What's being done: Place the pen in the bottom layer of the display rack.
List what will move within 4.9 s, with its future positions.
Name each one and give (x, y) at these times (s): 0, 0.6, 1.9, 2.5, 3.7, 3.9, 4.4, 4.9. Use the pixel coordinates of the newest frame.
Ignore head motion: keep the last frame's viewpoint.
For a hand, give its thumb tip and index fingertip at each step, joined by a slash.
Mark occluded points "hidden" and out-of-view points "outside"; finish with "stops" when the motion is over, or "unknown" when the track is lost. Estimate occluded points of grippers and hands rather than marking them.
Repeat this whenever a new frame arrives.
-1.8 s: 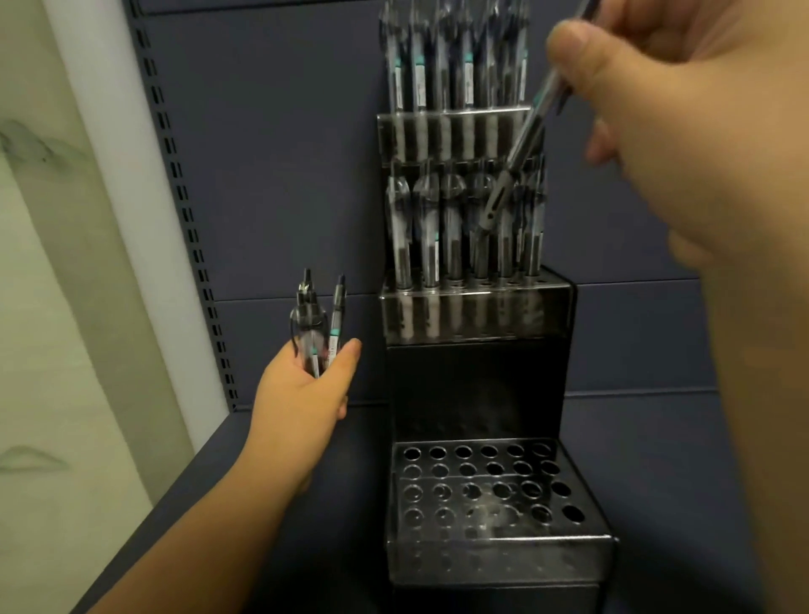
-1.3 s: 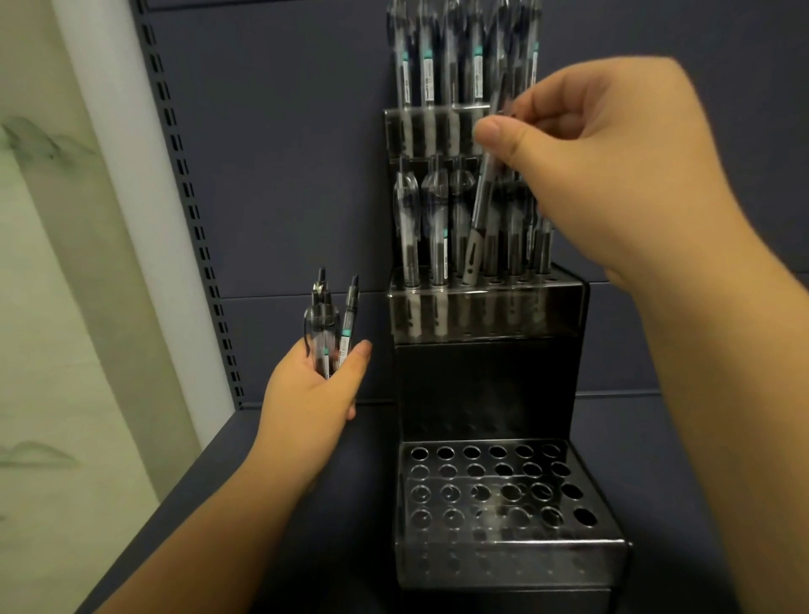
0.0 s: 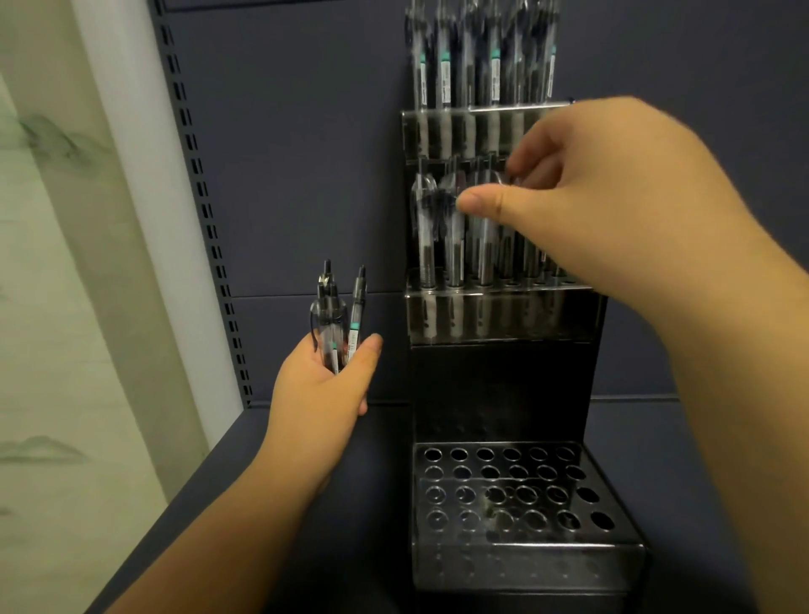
clear black gel pen: hidden (329, 294) hidden (545, 165) (513, 241) stops
clear black gel pen: hidden hidden hidden (357, 323) (360, 323) (358, 320) (347, 292) (477, 138)
small bunch of gel pens: (338, 327) (354, 278) hidden (342, 324) (344, 324) (341, 321) (318, 299) (337, 308)
left hand: (371, 336)/(360, 356) (354, 342)/(364, 316) unknown
right hand: (455, 183)/(501, 185) (278, 310)/(340, 330) unknown

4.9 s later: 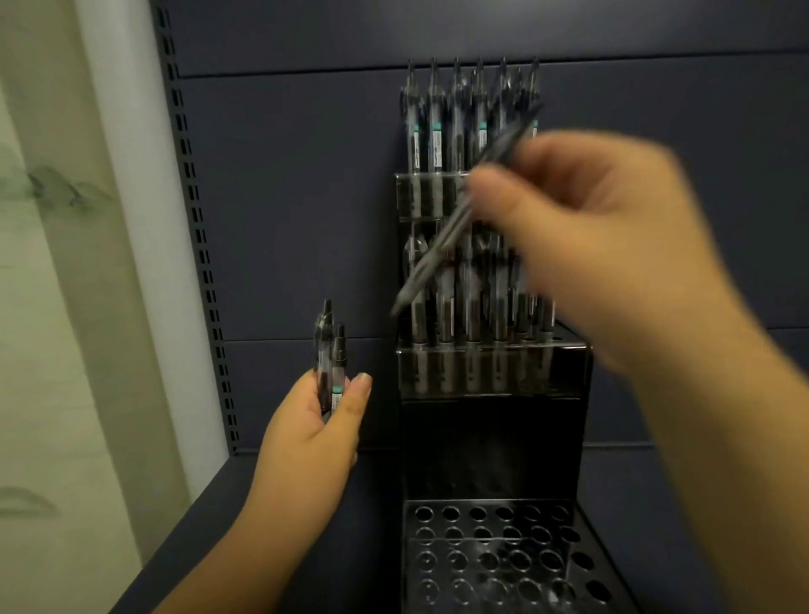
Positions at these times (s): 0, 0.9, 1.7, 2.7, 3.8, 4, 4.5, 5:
clear black gel pen: (465, 213) (533, 279) hidden (530, 300) stops
clear black gel pen: hidden hidden hidden (483, 213) (554, 291) (558, 299) (556, 293) (556, 293)
clear black gel pen: hidden hidden hidden (331, 364) (342, 378) (345, 379) (347, 361) (356, 355)
left hand: (367, 381)/(360, 400) (348, 382)/(352, 403) (348, 378)/(356, 411) (351, 385)/(357, 414) (366, 399)/(364, 433) (365, 401)/(369, 431) (357, 390)/(367, 417) (366, 396)/(384, 418)
right hand: (467, 170)/(463, 190) (516, 247)/(542, 280) (403, 309)/(442, 355) (493, 166)/(486, 212) (550, 254)/(577, 294) (556, 263)/(584, 306) (530, 311)/(559, 315) (386, 410)/(383, 393)

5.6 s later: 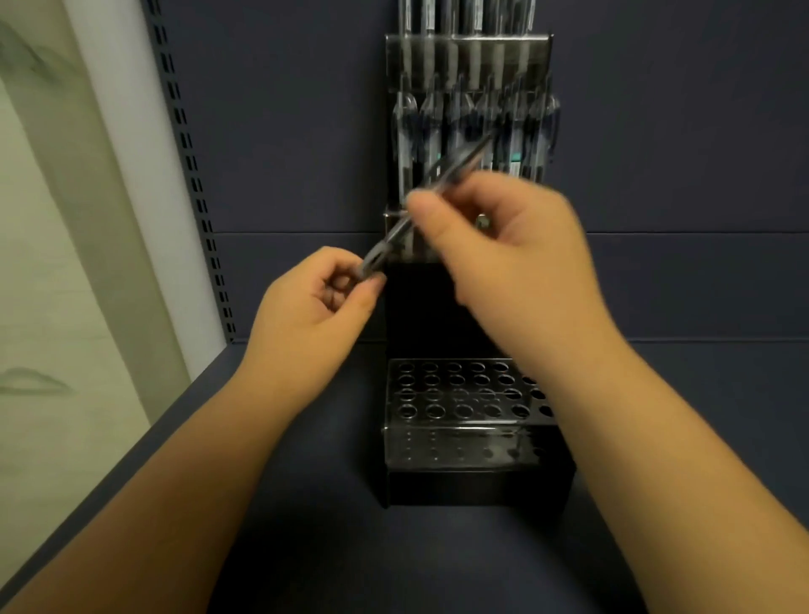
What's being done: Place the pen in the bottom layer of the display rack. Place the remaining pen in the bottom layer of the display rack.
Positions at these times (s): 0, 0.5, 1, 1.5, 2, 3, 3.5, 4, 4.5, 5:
clear black gel pen: (423, 205) (432, 282) (411, 326) (423, 329) (409, 331) hidden hidden hidden hidden hidden
left hand: (373, 275)/(376, 282) (342, 306)/(344, 309) (347, 331)/(347, 326) (351, 346)/(346, 311) (337, 344)/(337, 322) outside outside outside outside outside
right hand: (418, 193)/(414, 224) (418, 263)/(423, 287) (383, 323)/(408, 342) (384, 336)/(414, 345) (510, 354)/(525, 369) outside outside outside outside outside

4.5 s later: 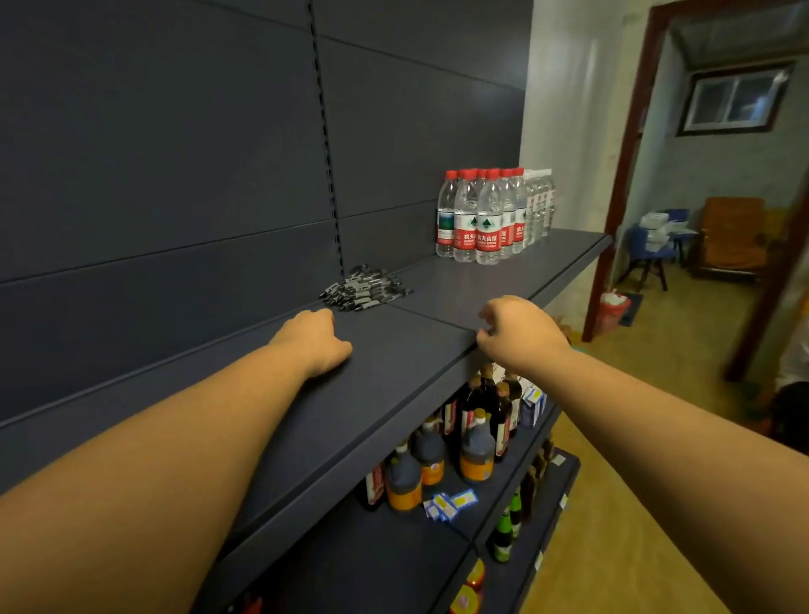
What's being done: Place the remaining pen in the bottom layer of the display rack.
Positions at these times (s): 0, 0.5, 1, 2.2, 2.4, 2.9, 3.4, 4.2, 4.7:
bunch of gel pens: (356, 291) (356, 291) (378, 286) (357, 294) (330, 286) (140, 331) hidden hidden hidden
left hand: (347, 345)/(330, 328) (386, 295)/(368, 283) (385, 305)/(365, 288) (371, 297)/(368, 296) (343, 296)/(341, 297) (213, 342)/(201, 336) unknown
right hand: (480, 327)/(483, 313) (448, 271)/(451, 261) (434, 261)/(437, 257) (413, 264)/(404, 262) (402, 255)/(392, 253) (314, 280)/(300, 284) outside unknown

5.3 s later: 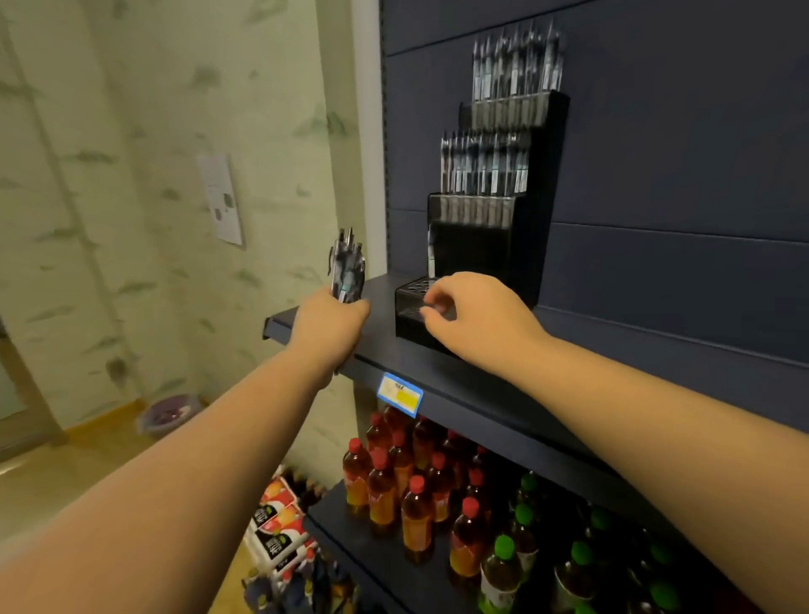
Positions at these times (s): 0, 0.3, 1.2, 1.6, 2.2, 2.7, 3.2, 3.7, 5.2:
bunch of gel pens: (346, 279) (366, 236) (403, 208) (400, 232) (409, 239) (419, 269) (429, 282) (422, 269) (377, 207)
clear black gel pen: hidden hidden (401, 213) (421, 175) (450, 194) (447, 242) (445, 251) (446, 261) (448, 262)
clear black gel pen: hidden hidden hidden (416, 310) (416, 310) (416, 310) (416, 310) (401, 299) (392, 211)
left hand: (364, 304)/(355, 314) (382, 256)/(373, 265) (410, 232)/(410, 233) (411, 244)/(402, 250) (417, 250)/(414, 255) (425, 286)/(420, 288) (430, 303)/(428, 302) (418, 291)/(413, 291) (394, 218)/(394, 219)
right hand: (424, 308)/(427, 311) (383, 234)/(398, 241) (392, 217)/(400, 221) (420, 157)/(434, 170) (449, 172)/(448, 175) (441, 225)/(449, 230) (437, 238)/(446, 246) (438, 248)/(451, 261) (398, 175)/(410, 194)

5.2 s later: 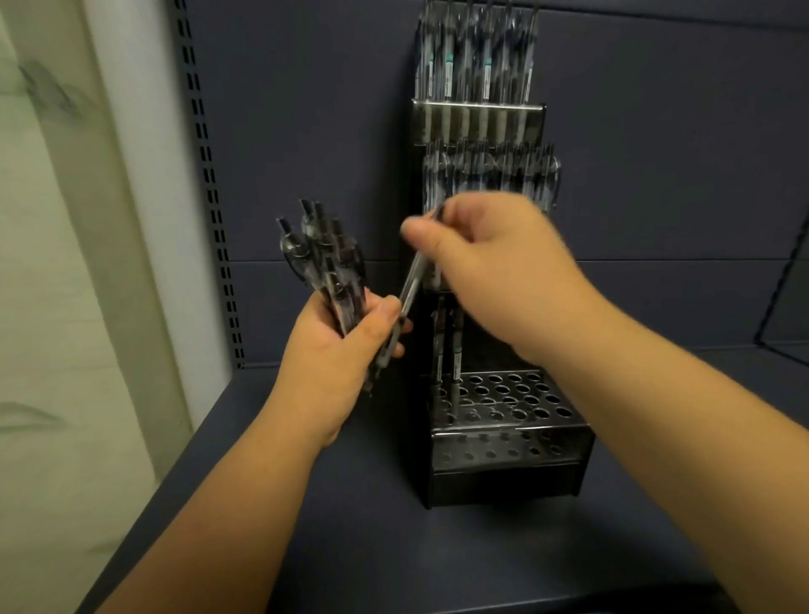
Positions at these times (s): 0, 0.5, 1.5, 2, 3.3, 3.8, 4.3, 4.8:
bunch of gel pens: (334, 281) (348, 313) (346, 310) (348, 307) (358, 296) (351, 272) (341, 293) (357, 294)
clear black gel pen: (410, 291) (561, 245) (480, 341) (483, 345) (481, 352) stops
clear black gel pen: hidden hidden hidden hidden (399, 291) (575, 257) (527, 315) (502, 343)
left hand: (393, 300)/(380, 301) (385, 325)/(370, 327) (383, 324)/(370, 324) (386, 322)/(373, 328) (405, 324)/(388, 321) (386, 286)/(375, 294) (375, 310)/(361, 319) (388, 312)/(375, 321)
right hand: (404, 217)/(416, 251) (572, 177)/(565, 208) (461, 314)/(473, 308) (463, 326)/(483, 309) (398, 249)/(416, 272) (596, 197)/(601, 222) (524, 275)/(540, 286) (495, 322)/(503, 332)

